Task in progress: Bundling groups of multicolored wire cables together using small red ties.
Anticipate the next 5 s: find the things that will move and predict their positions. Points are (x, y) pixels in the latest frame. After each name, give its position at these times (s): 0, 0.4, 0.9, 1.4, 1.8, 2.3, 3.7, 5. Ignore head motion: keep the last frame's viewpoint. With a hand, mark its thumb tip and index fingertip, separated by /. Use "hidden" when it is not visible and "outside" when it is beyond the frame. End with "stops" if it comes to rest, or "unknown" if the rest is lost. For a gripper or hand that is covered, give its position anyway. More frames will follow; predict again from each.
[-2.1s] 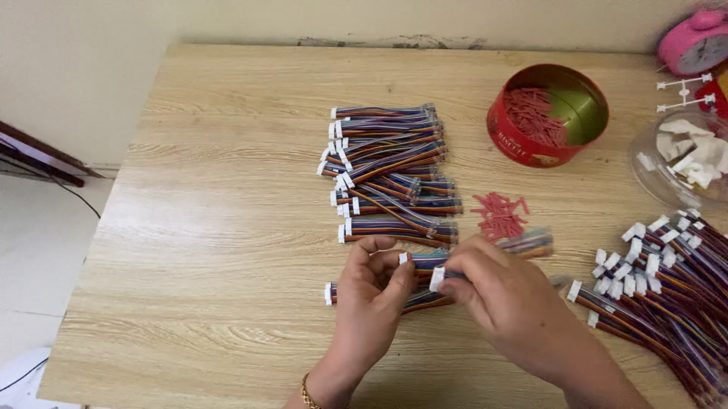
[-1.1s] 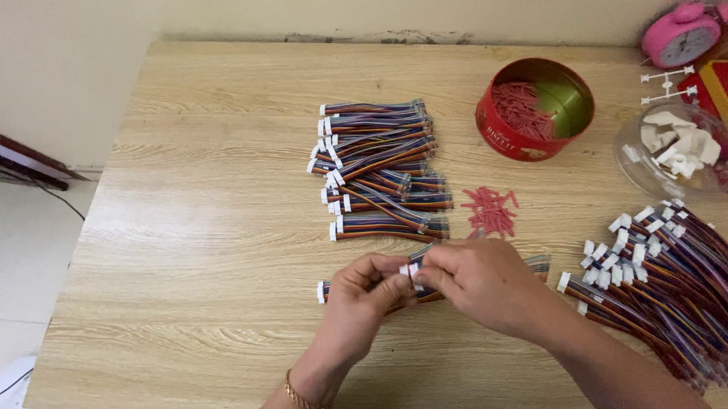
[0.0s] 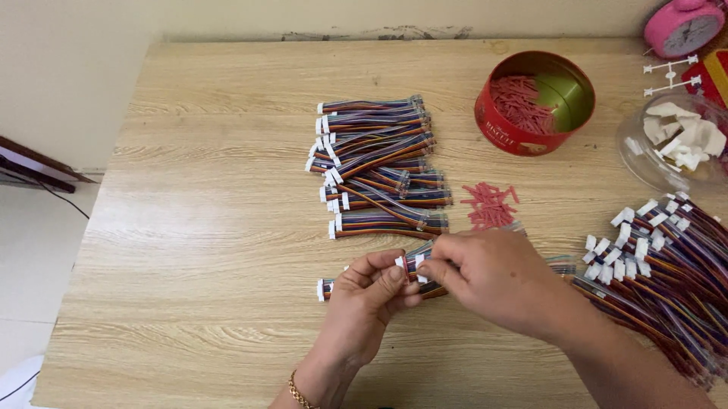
multicolored ribbon cable with white connector: (460, 244) (462, 244) (451, 251) (459, 253) (472, 256) (465, 283) stops
multicolored ribbon cable with wide white connector: (496, 267) (486, 259) (472, 273) (481, 278) (485, 282) (512, 288) (494, 285) (479, 281)
left hand: (395, 268)/(399, 258) (391, 266)/(397, 257) (396, 273)/(401, 262) (404, 280)/(405, 269) (407, 287)/(398, 260) (403, 279)/(393, 252) (407, 299)/(403, 264) (404, 284)/(414, 276)
right hand: (427, 270)/(442, 265) (417, 283)/(427, 253) (413, 298)/(401, 254) (449, 293)/(407, 260) (427, 307)/(402, 270) (445, 311)/(441, 272) (419, 296)/(436, 288) (410, 291)/(433, 287)

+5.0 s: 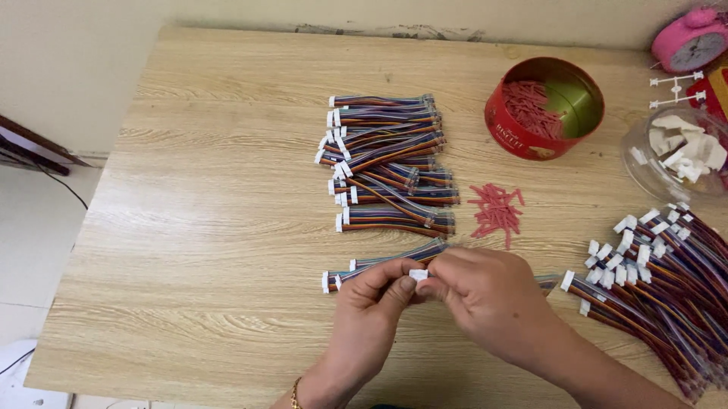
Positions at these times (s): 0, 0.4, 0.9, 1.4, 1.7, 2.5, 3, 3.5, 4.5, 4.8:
multicolored ribbon cable with white connector: (478, 278) (450, 254) (462, 261) (478, 281) (475, 279) (430, 245) (391, 229) (429, 247) (422, 251) (422, 251)
multicolored ribbon cable with wide white connector: (491, 279) (490, 275) (496, 276) (497, 285) (492, 282) (483, 278) (425, 291) (464, 271) (586, 251) (571, 257)
small red tie: hidden (413, 264) (415, 269) (422, 286) hidden hidden hidden hidden hidden hidden
left hand: (412, 279)/(423, 271) (402, 269)/(413, 261) (403, 268)/(413, 261) (414, 292)/(424, 284) (411, 289)/(419, 279) (394, 269)/(403, 260) (339, 241)/(345, 230) (378, 269)/(380, 262) (351, 165)/(332, 157) (336, 183)/(326, 176)
right hand: (421, 286)/(444, 283) (423, 273)/(434, 272) (428, 275)/(445, 273) (429, 296)/(454, 295) (426, 292)/(444, 290) (408, 283)/(432, 279) (390, 315)/(384, 299) (395, 273)/(413, 266) (534, 220)/(549, 229) (517, 233)/(532, 241)

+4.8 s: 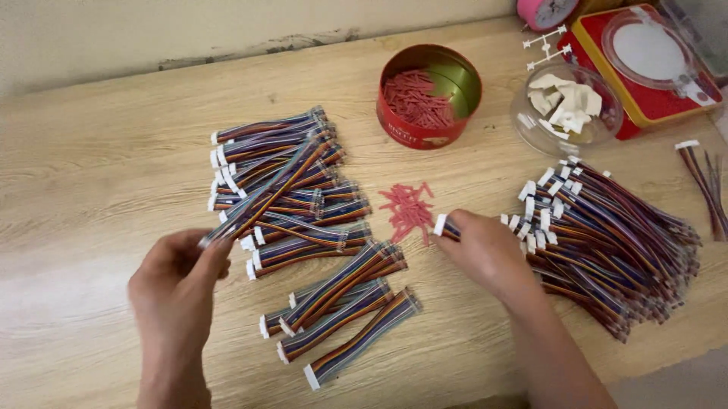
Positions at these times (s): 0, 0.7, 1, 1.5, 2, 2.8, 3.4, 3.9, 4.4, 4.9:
multicolored ribbon cable with wide white connector: (483, 250) (454, 265) (413, 295) (396, 311) (387, 305) (399, 312) (396, 310) (397, 308) (400, 308) (394, 316)
multicolored ribbon cable with white connector: (271, 190) (350, 243) (384, 268) (369, 275) (374, 285) (389, 282) (386, 284) (384, 282) (388, 281) (379, 292)
small red tie: hidden hidden (347, 286) (334, 296) hidden hidden hidden hidden hidden hidden
left hand: (226, 243)/(215, 237) (289, 284)/(292, 268) (309, 284)/(311, 271) (308, 295)/(302, 277) (321, 301)/(305, 273) (326, 311)/(329, 293) (325, 309)/(330, 291) (319, 308)/(322, 287) (323, 310)/(331, 288) (319, 323)/(315, 310)
right hand: (431, 239)/(448, 242) (402, 265)/(408, 258) (351, 299)/(347, 281) (356, 321)/(331, 277) (343, 330)/(313, 285) (354, 339)/(321, 303) (349, 333)/(320, 299) (343, 331)/(316, 298) (352, 334)/(324, 301) (348, 337)/(322, 315)

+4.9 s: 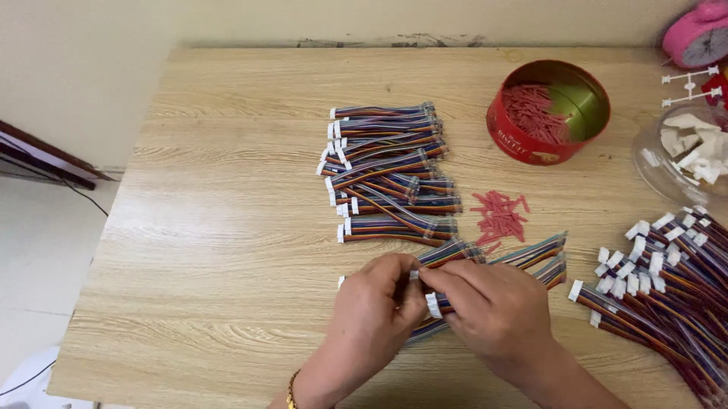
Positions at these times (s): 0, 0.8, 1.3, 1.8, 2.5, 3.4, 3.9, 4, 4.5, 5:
multicolored ribbon cable with white connector: (490, 264) (480, 258) (485, 257) (485, 264) (481, 271) (479, 266) (473, 266) (473, 266) (461, 264) (469, 272)
small red tie: hidden hidden hidden (418, 261) (432, 282) (426, 270) (423, 272) (424, 271) (423, 275) (421, 280)
left hand: (417, 281)/(415, 269) (418, 273)/(418, 259) (418, 271)/(420, 253) (416, 268)/(425, 267) (422, 297)/(431, 286) (414, 272)/(427, 270) (412, 273)/(425, 271) (412, 276)/(425, 274) (416, 283)/(426, 276) (408, 275)/(423, 273)
right hand: (443, 300)/(429, 271) (441, 293)/(423, 266) (446, 297)/(428, 260) (442, 318)/(451, 267) (441, 294)/(460, 296) (443, 281)/(450, 272) (438, 285)/(453, 278) (437, 288)/(456, 286) (441, 288)/(453, 284) (434, 296)/(451, 290)

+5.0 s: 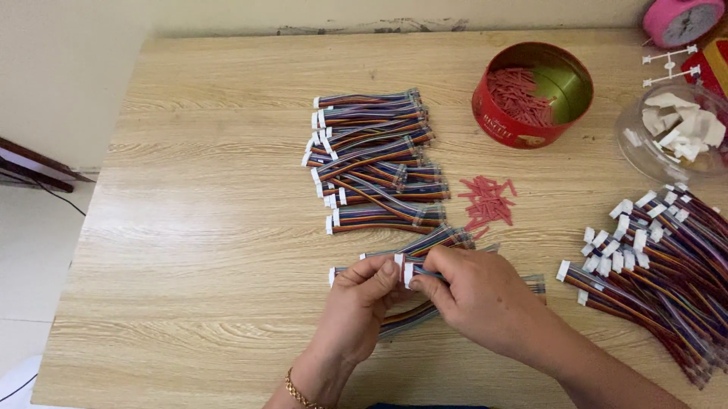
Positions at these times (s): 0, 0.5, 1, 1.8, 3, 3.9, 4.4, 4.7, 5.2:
multicolored ribbon cable with wide white connector: (477, 282) (472, 287) (473, 278) (525, 280) (525, 268) (497, 270) (533, 252) (526, 255) (497, 287)
multicolored ribbon cable with white connector: (449, 258) (438, 255) (446, 264) (416, 269) hidden hidden hidden hidden hidden
multicolored ribbon cable with white connector: (364, 157) (364, 157) (364, 157) (364, 157) (370, 160) (426, 225) (399, 236) (411, 243) (443, 249)
small bunch of multicolored ribbon cables: (407, 282) (407, 282) (407, 282) (417, 278) (183, 206) stops
left hand: (389, 264)/(404, 262) (390, 272)/(400, 266) (393, 274)/(403, 268) (406, 323)/(403, 263) (329, 180)/(317, 171) (364, 259)/(361, 248) (338, 267)/(337, 255) (347, 264)/(349, 254) (376, 267)/(381, 265)
right hand: (415, 283)/(432, 277) (411, 286)/(431, 282) (415, 275)/(430, 269) (475, 268)/(483, 262) (490, 254)/(483, 258) (451, 262)/(446, 259) (488, 239)/(486, 224) (490, 244)/(493, 228) (444, 276)/(433, 262)

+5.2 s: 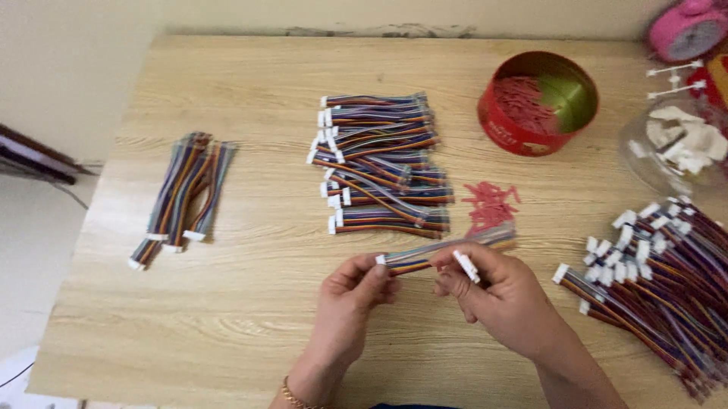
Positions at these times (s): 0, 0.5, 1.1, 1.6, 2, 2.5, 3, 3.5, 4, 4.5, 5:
multicolored ribbon cable with wide white connector: (500, 290) (468, 299) (465, 298) (462, 292) (461, 288) (469, 304) (470, 311) (469, 305) (468, 310) (463, 302) (489, 294)
multicolored ribbon cable with white connector: (447, 250) (465, 263) (461, 256) (462, 268) (452, 268) (471, 267) (473, 273) (472, 268) (473, 271) (467, 264) (463, 251)
left hand: (378, 265)/(383, 264) (383, 268)/(391, 269) (384, 269)/(390, 260) (397, 278)/(393, 254) (399, 276)/(391, 250) (400, 283)/(401, 262) (401, 289)/(398, 257) (402, 279)/(395, 242) (402, 277)/(389, 252) (403, 280)/(390, 247) (394, 264)/(385, 241)
right hand: (447, 277)/(436, 263) (418, 283)/(410, 281) (415, 288)/(412, 260) (424, 305)/(405, 265) (411, 303)/(404, 262) (424, 307)/(408, 269) (416, 325)/(407, 278) (418, 308)/(408, 266) (411, 312)/(409, 274) (411, 308)/(403, 267) (430, 295)/(436, 270)

